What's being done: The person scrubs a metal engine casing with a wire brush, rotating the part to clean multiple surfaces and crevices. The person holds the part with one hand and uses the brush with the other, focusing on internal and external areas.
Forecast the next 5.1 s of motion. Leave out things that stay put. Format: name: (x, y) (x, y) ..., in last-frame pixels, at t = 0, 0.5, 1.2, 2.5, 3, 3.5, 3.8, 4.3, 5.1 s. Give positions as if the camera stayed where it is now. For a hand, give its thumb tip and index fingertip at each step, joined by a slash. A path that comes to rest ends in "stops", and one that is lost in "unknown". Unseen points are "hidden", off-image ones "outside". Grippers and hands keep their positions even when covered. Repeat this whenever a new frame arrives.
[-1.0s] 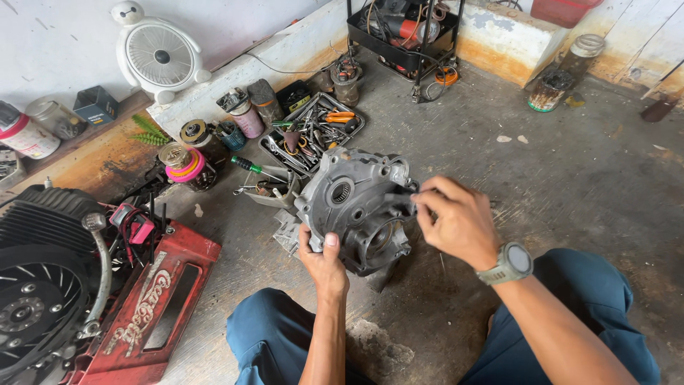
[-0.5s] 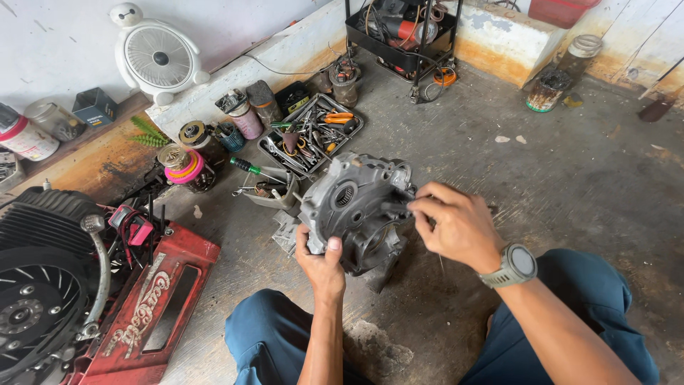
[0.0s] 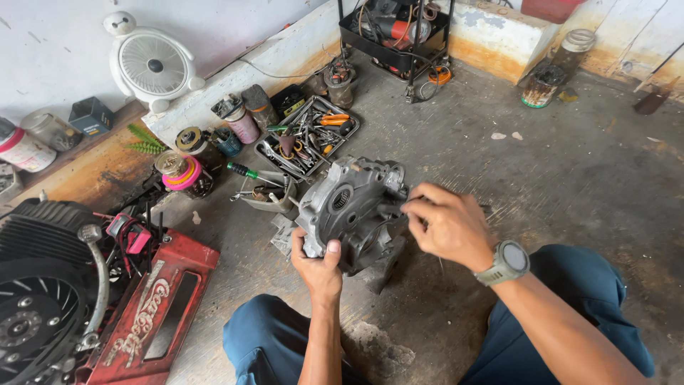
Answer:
grey metal engine casing: (352, 219) (352, 222) (353, 218) (343, 214) (344, 215) (339, 214) (344, 213) (334, 213) (337, 213)
small wire brush: (404, 210) (407, 208) (390, 215) (427, 196) (397, 198) (407, 209) (401, 221) (415, 213) (400, 212)
left hand: (337, 242)/(318, 230) (337, 247)/(318, 235) (347, 239)/(323, 228) (310, 224)/(310, 222) (328, 227)/(314, 232) (328, 229)/(309, 230) (345, 236)/(316, 231) (327, 226)/(307, 230) (321, 228)/(306, 231)
right hand: (412, 215)/(412, 221) (418, 213)/(417, 221) (400, 215)/(397, 224) (433, 197)/(426, 193) (401, 211)/(401, 215) (411, 219)/(403, 215) (392, 215)/(392, 210) (407, 215)/(407, 219) (401, 219)/(401, 224)

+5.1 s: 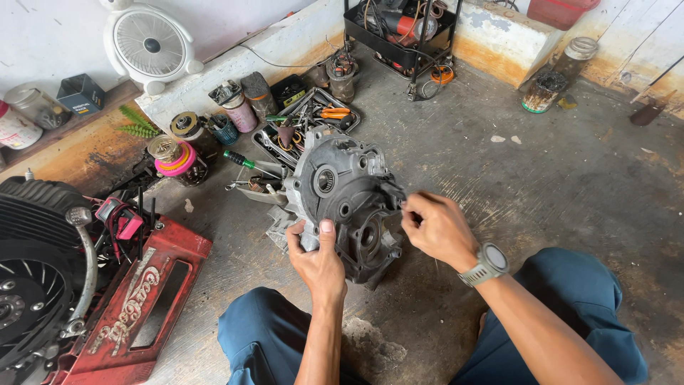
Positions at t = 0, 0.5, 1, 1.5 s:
small wire brush: (407, 209) (437, 182) (416, 213) (412, 232)
right hand: (407, 215)/(408, 221) (433, 189)/(431, 186) (411, 214)/(415, 211) (417, 235)/(428, 227)

